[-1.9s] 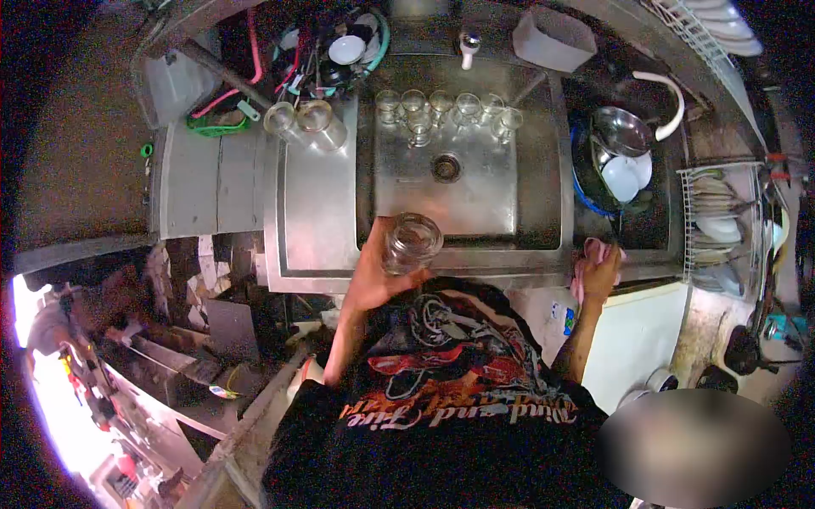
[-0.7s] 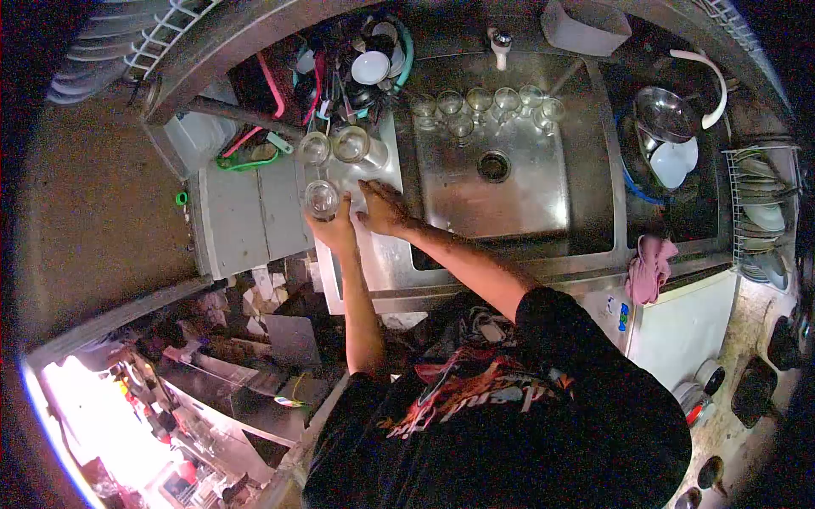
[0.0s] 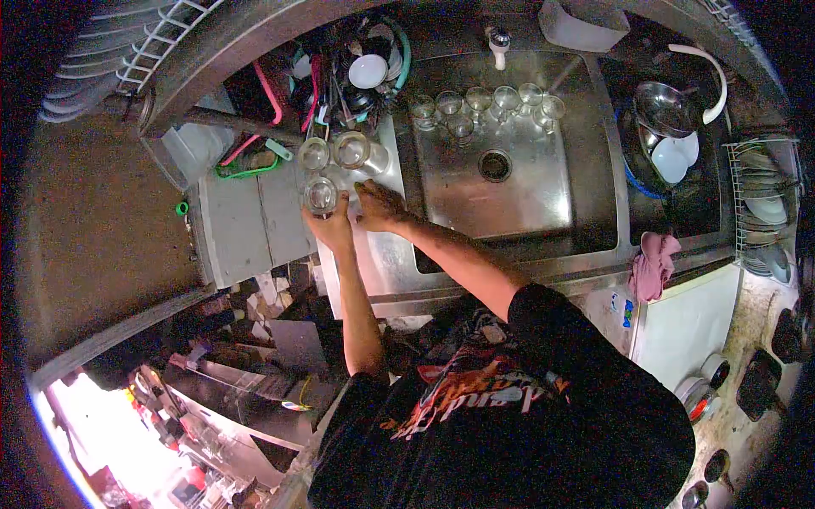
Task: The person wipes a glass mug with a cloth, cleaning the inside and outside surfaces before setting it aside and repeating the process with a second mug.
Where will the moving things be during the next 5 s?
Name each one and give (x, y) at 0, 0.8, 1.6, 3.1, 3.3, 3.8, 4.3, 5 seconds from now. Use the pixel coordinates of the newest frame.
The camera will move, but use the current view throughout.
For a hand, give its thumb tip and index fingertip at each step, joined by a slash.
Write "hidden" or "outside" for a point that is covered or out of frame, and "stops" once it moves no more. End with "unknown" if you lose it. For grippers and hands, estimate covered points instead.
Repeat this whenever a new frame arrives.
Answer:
clear glass mug: (461, 125) (461, 125) (458, 132) (535, 244) (537, 244) (495, 228) (477, 236) (567, 303)
pink cloth: (653, 265) (653, 265) (653, 265) (653, 265) (653, 265) (654, 259) (660, 263) (564, 245)
left hand: (346, 191)/(312, 191) (352, 214)/(328, 214) (472, 152)/(469, 141) (525, 225)/(548, 228) (522, 229)/(549, 232) (484, 222)/(487, 210) (502, 239)/(457, 210) (591, 327)/(552, 271)
right hand: (361, 219)/(362, 188) (497, 257)/(497, 245) (534, 246)/(541, 233) (549, 266)/(557, 214) (550, 267)/(556, 217) (658, 258)/(676, 250) (674, 266)/(678, 263) (600, 279)/(588, 242)

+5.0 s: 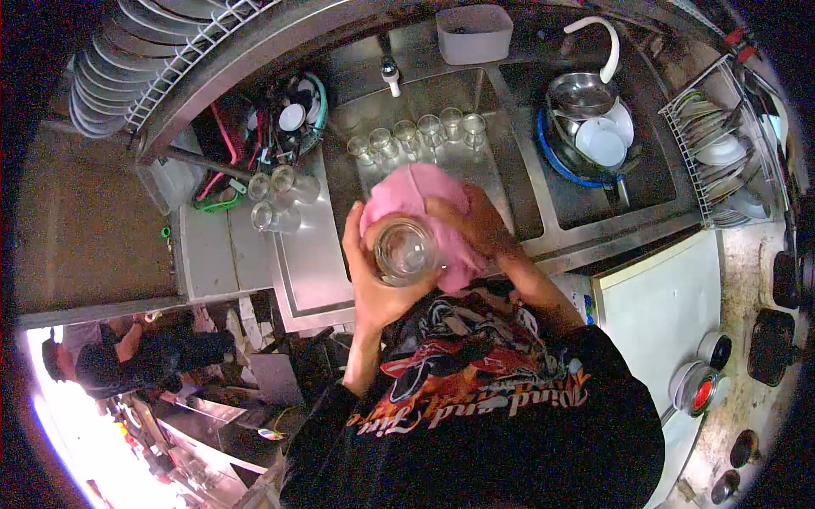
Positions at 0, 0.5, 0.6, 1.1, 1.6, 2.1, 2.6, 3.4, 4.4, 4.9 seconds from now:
clear glass mug: (406, 249) (404, 227) (397, 214) (433, 234) (407, 216) (412, 242) (411, 288) (414, 236) (405, 248) (397, 224)
pink cloth: (427, 214) (462, 265) (457, 237) (465, 200) (464, 214) (486, 189) (448, 229) (463, 229) (461, 210) (475, 216)
left hand: (439, 271)/(354, 207) (379, 238)/(351, 195) (394, 233)/(347, 197) (453, 274)/(429, 210) (444, 255)/(396, 191) (404, 241)/(418, 213) (421, 281)/(426, 253) (452, 274)/(379, 228) (349, 235)/(389, 199) (371, 214)/(404, 202)
right hand: (424, 216)/(420, 193) (478, 247)/(463, 220) (513, 282)/(498, 257) (470, 172)/(475, 177) (452, 219)/(472, 191) (495, 211)/(491, 189) (454, 220)/(440, 213) (448, 223)/(450, 197) (467, 180)/(457, 181) (477, 203)/(519, 165)

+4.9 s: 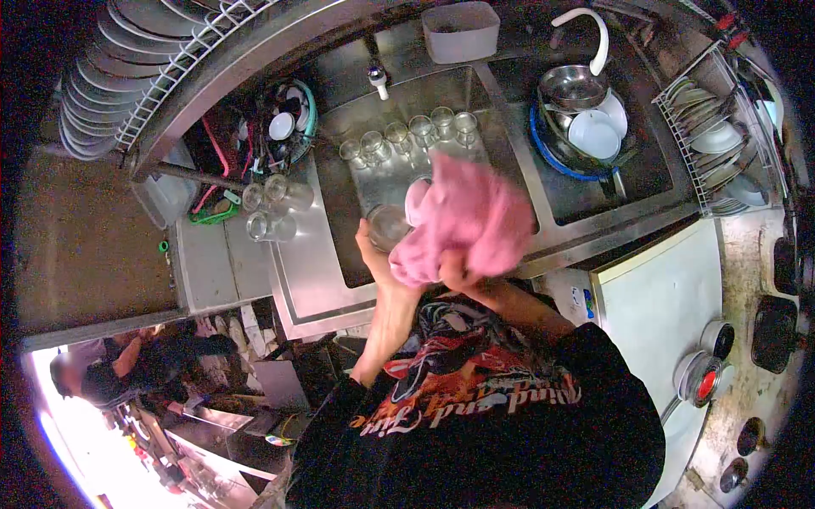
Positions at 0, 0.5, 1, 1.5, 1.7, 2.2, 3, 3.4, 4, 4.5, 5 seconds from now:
clear glass mug: (388, 230) (363, 237) (343, 246) (350, 248) (345, 249) (333, 247) (388, 253) (372, 240) (397, 263) (393, 245) (377, 252)
pink cloth: (465, 220) (436, 245) (414, 268) (397, 262) (402, 263) (397, 258) (414, 257) (407, 248) (423, 264) (415, 246) (401, 247)
left hand: (362, 222)/(394, 208) (310, 235)/(346, 201) (279, 260)/(308, 195) (279, 258)/(306, 202) (280, 262)/(299, 206) (263, 268)/(286, 204) (327, 276)/(342, 211) (300, 252)/(326, 199) (323, 314)/(376, 217) (350, 267)/(387, 201) (348, 276)/(376, 207)
right hand: (464, 209)/(504, 170) (463, 222)/(426, 226) (417, 279)/(393, 251) (417, 294)/(415, 230) (428, 283)/(438, 247) (421, 289)/(411, 249) (447, 273)/(450, 209) (440, 286)/(445, 211) (458, 279)/(475, 240) (438, 274)/(447, 235) (421, 277)/(426, 234)

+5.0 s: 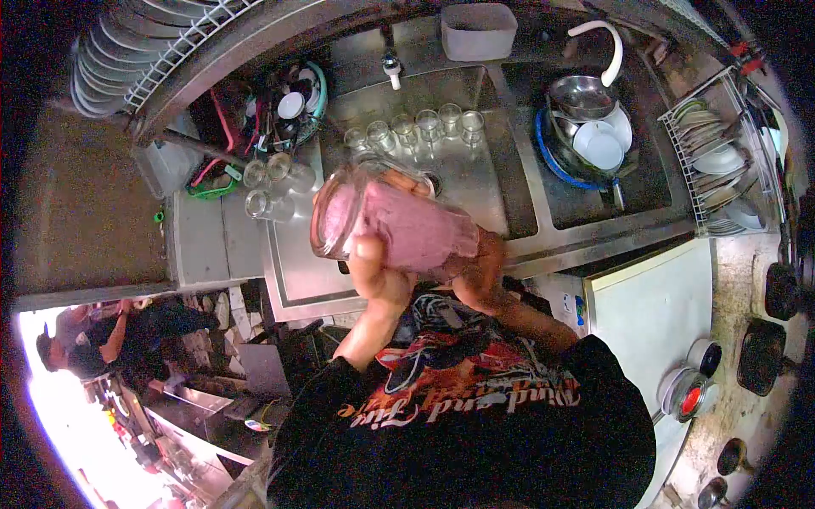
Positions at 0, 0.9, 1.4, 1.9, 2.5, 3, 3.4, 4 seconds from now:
clear glass mug: (388, 224) (363, 215) (415, 216) (426, 227) (445, 250) (455, 238) (431, 244) (439, 247)
pink cloth: (407, 228) (534, 235) (451, 235) (468, 214) (501, 199) (522, 202) (534, 204) (483, 217)
left hand: (358, 244)/(389, 181) (299, 212)/(336, 169) (382, 217)/(413, 188) (389, 204)/(427, 186) (380, 191)/(452, 193) (434, 207)/(436, 191) (412, 224)/(447, 206) (443, 215)/(437, 183)
right hand: (425, 259)/(432, 218) (517, 321)/(517, 276) (456, 256)/(477, 180) (457, 240)/(501, 195) (521, 209)/(498, 187) (498, 215)/(519, 191) (535, 234)/(520, 219) (445, 252)/(489, 204)

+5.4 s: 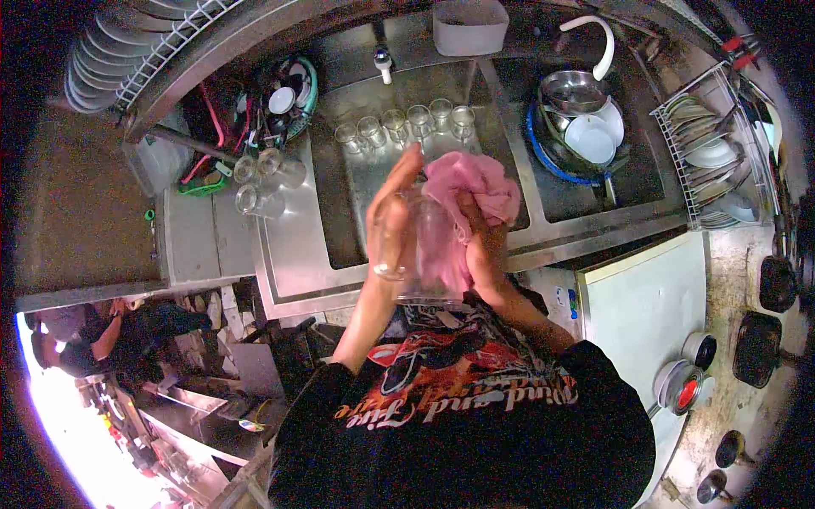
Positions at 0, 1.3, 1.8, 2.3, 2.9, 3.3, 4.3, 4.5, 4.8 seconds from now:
clear glass mug: (422, 248) (428, 279) (414, 246) (424, 273) (382, 264) (385, 266) (387, 217) (393, 233) (378, 239)
pink cloth: (466, 204) (451, 193) (477, 232) (446, 187) (416, 230) (425, 203) (458, 202) (418, 192) (439, 202)
left hand: (410, 207)/(411, 153) (424, 251)/(392, 156) (371, 211)/(393, 192) (433, 306)/(376, 163) (334, 218)/(362, 218) (349, 218)/(374, 225) (351, 225)/(379, 230) (363, 235)/(382, 243) (343, 228)/(368, 213)
right hand: (458, 198)/(454, 192) (433, 207)/(469, 161) (480, 270)/(493, 208) (431, 189)/(446, 152) (408, 264)/(393, 205) (417, 201)/(450, 167) (463, 213)/(464, 175) (398, 204)/(425, 153) (450, 168)/(454, 149)

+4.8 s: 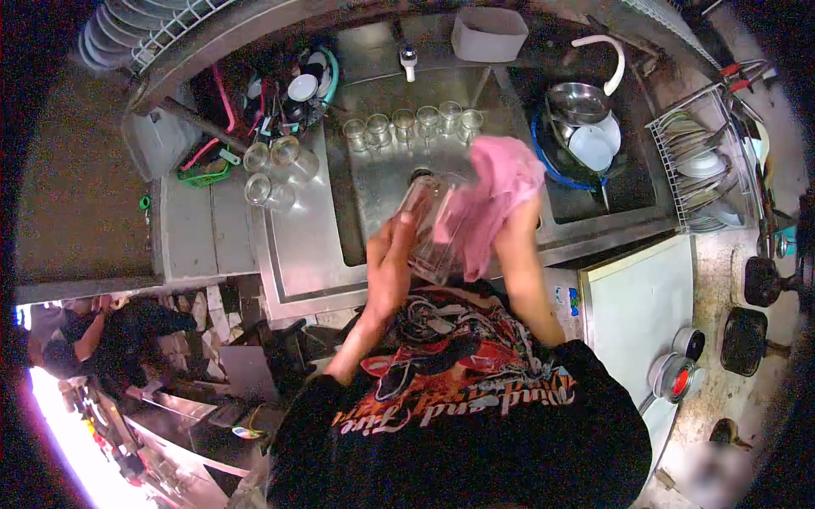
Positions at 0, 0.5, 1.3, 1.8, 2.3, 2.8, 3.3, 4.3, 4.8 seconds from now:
clear glass mug: (437, 229) (431, 227) (413, 244) (406, 233) (377, 193) (421, 234) (378, 200) (394, 205) (403, 185)
pink cloth: (493, 197) (475, 177) (476, 219) (507, 190) (444, 224) (489, 191) (442, 214) (436, 223) (482, 205)
left hand: (405, 217)/(422, 204) (392, 222)/(411, 235) (402, 221)/(407, 224) (342, 202)/(383, 201) (332, 205)/(350, 174) (388, 216)/(408, 202) (352, 215)/(347, 186) (345, 209)/(362, 190) (407, 215)/(340, 172)
right hand: (508, 165)/(506, 149) (464, 172)/(498, 137) (466, 263)/(454, 188) (535, 184)/(501, 166) (428, 237)/(418, 246) (503, 188)/(498, 160) (430, 229)/(424, 210) (454, 209)/(431, 223) (448, 228)/(470, 203)

